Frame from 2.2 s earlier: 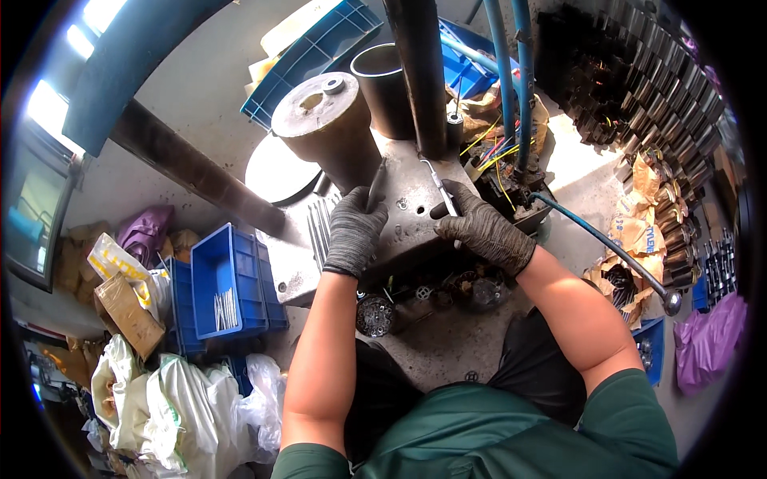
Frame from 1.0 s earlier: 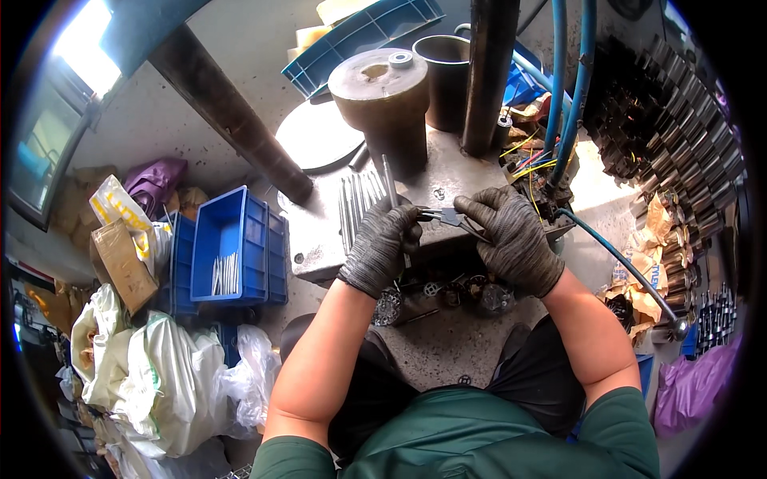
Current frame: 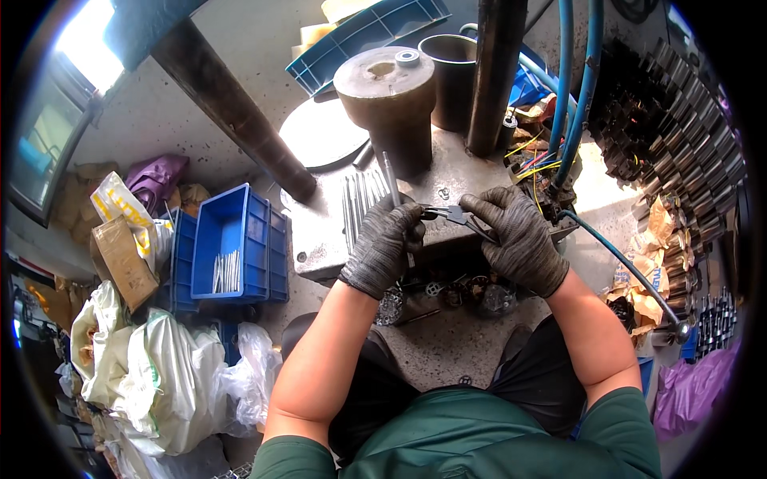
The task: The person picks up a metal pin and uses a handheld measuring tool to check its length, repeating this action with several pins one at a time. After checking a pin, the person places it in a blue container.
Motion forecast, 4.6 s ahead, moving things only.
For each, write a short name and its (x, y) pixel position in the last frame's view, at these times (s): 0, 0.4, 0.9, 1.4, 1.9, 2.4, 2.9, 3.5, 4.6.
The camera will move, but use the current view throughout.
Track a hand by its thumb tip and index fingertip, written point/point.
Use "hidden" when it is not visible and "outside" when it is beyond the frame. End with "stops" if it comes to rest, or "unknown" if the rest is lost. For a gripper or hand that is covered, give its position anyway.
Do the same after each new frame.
metal snap-ring pliers: (464, 218) (462, 221) (488, 200) (486, 239) (471, 248) (456, 247) (442, 244) (440, 250) (449, 228)
steel pin: (397, 201) (395, 202) (419, 211) (438, 229) (441, 222) (401, 197) (380, 187) (368, 201) (378, 211)
left hand: (420, 208)/(411, 204) (417, 206)/(413, 205) (415, 219)/(423, 217) (426, 231)/(437, 220) (420, 237)/(438, 223) (383, 221)/(403, 195) (368, 214)/(387, 184) (372, 216)/(388, 198) (405, 216)/(401, 212)
right hand: (488, 237)/(467, 199) (487, 237)/(465, 202) (494, 220)/(488, 188) (495, 260)/(476, 224) (482, 266)/(459, 234) (461, 274)/(440, 243) (449, 249)/(444, 228) (440, 252)/(440, 238) (470, 249)/(449, 210)

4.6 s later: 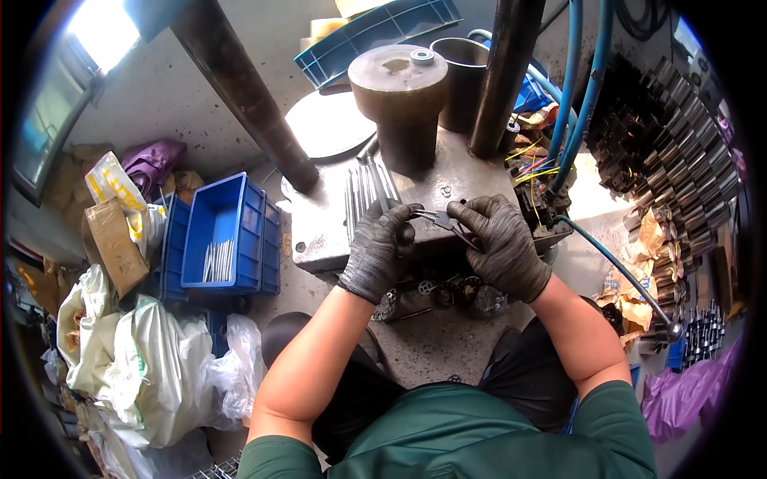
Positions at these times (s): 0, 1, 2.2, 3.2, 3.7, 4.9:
metal snap-ring pliers: (452, 224) (492, 212) (477, 241) (470, 204) (469, 192) (500, 165)
steel pin: (383, 204) (419, 220) (433, 237) (305, 206) stops
left hand: (409, 211)/(405, 207) (417, 225)/(421, 210) (424, 230)/(440, 231) (318, 207)/(317, 198) (357, 212)/(344, 191) (360, 200)/(363, 174)
right hand: (471, 246)/(453, 206) (496, 230)/(487, 202) (488, 264)/(467, 230) (473, 212)/(468, 190) (470, 195)/(475, 187) (488, 174)/(494, 167)

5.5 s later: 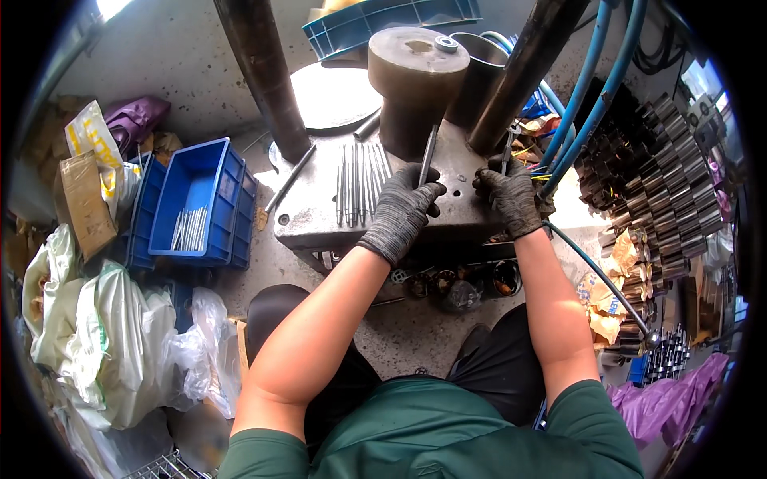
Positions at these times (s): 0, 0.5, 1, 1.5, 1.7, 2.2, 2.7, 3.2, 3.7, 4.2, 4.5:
metal snap-ring pliers: (505, 162) (496, 167) (478, 197) (464, 203) (464, 203) (494, 189) (477, 222) (450, 233) (443, 235) (456, 230) (458, 235)
steel pin: (423, 175) (457, 173) (414, 169) (404, 174) (406, 173) (420, 187) (423, 212) (429, 205) (414, 191) (385, 172) (385, 181)
left hand: (441, 188)/(437, 178) (467, 182)/(461, 173) (441, 180)/(433, 175) (423, 184)/(415, 181) (426, 185)/(420, 183) (413, 199)/(414, 193) (418, 210)/(425, 206) (404, 218)/(426, 198) (387, 200)/(413, 183) (382, 191)/(392, 165) (390, 203)/(401, 173)
right hand: (482, 170)/(489, 162) (472, 179)/(479, 171) (483, 224)/(483, 175) (484, 218)/(469, 186) (483, 213)/(469, 186) (487, 203)/(489, 176) (480, 242)/(467, 210) (458, 253)/(440, 223) (443, 258)/(421, 224) (462, 232)/(457, 211) (454, 234)/(462, 226)

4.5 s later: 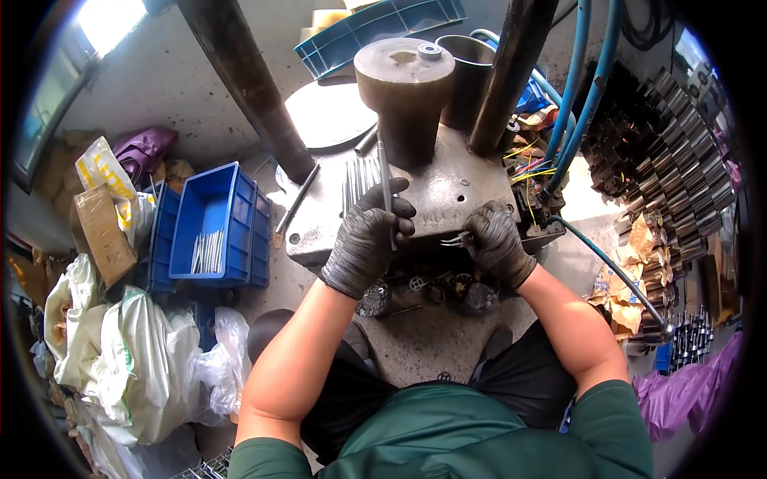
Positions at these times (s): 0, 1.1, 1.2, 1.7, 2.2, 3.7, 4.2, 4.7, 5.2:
metal snap-ring pliers: (466, 239) (453, 222) (452, 226) (451, 225) (451, 225) (474, 240) (476, 222) (501, 189) (470, 198)
steel pin: (387, 194) (393, 196) (393, 195) (394, 195) (391, 198) (433, 233) (367, 198) (302, 200) (307, 202)
left hand: (393, 215)/(402, 184) (408, 206)/(410, 208) (407, 206)/(408, 208) (407, 205)/(404, 209) (411, 208)/(410, 210) (430, 222)/(441, 225) (381, 207)/(386, 200) (307, 203)/(309, 194) (330, 207)/(326, 188)
right hand: (462, 239)/(469, 230) (473, 244)/(459, 205) (470, 242)/(455, 208) (467, 241)/(454, 208) (471, 237)/(454, 209) (485, 258)/(467, 228) (478, 248)/(459, 219) (493, 205)/(493, 188) (477, 207)/(471, 186)

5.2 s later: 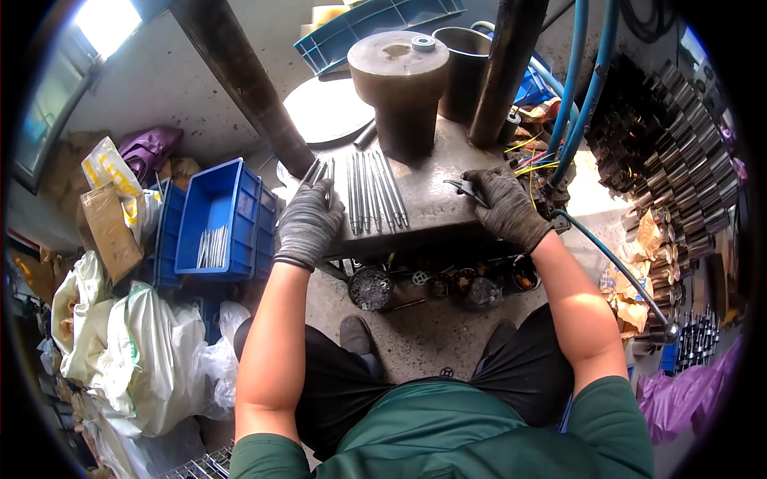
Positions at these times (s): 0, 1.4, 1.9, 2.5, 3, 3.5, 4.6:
metal snap-ring pliers: (471, 192) (500, 197) (491, 199) (479, 182) (492, 175) (452, 206) (501, 202)
steel pin: hidden (419, 181) (453, 192) (418, 174) (386, 185) (385, 186) (415, 209)
left hand: (332, 201)/(327, 182) (427, 206)/(430, 197) (460, 214)/(459, 203) (436, 191)/(434, 189) (409, 194)/(406, 194) (408, 194)/(407, 197) (411, 215)/(413, 205)
right hand: (478, 201)/(472, 179) (476, 210)/(480, 195) (471, 210)/(470, 198) (476, 197)/(482, 184) (485, 202)/(479, 157) (474, 220)/(453, 190) (499, 221)/(486, 192)

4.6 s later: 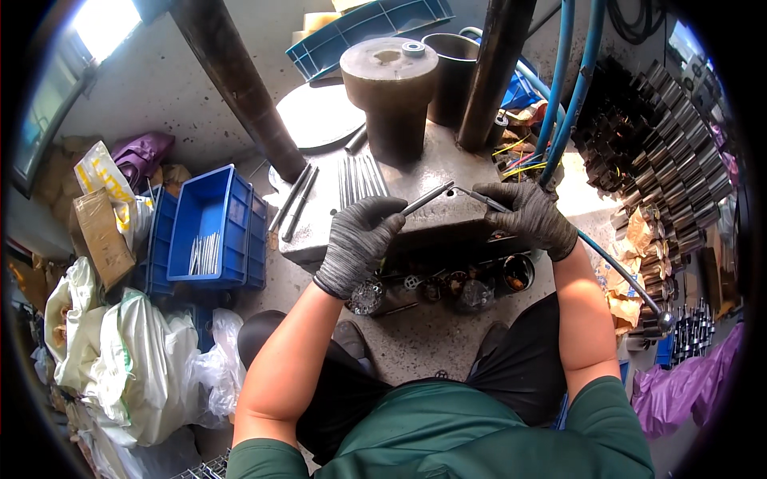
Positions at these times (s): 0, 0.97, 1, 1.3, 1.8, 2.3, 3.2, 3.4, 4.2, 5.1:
metal snap-ring pliers: (490, 202) (447, 236) (448, 237) (439, 240) (474, 216) (458, 231) (468, 211) (456, 218) (444, 224) (483, 220)
steel pin: (406, 211) (425, 210) (425, 210) (413, 202) (382, 189) (374, 188) (404, 198) (386, 199) (384, 201) (416, 222)
left hand: (402, 217)/(404, 207) (400, 229)/(420, 209) (399, 230)/(420, 209) (390, 223)/(410, 199) (365, 202)/(390, 182) (382, 215)/(383, 183) (424, 211)/(426, 217) (406, 206)/(411, 211) (403, 210)/(400, 215) (409, 226)/(418, 207)
right hand: (489, 220)/(476, 193) (459, 253)/(437, 226) (458, 254)/(437, 227) (439, 256)/(422, 228) (477, 221)/(469, 204) (456, 231)/(463, 223) (461, 228)/(454, 202) (469, 238)/(455, 196) (457, 235)/(446, 209) (486, 238)/(471, 209)

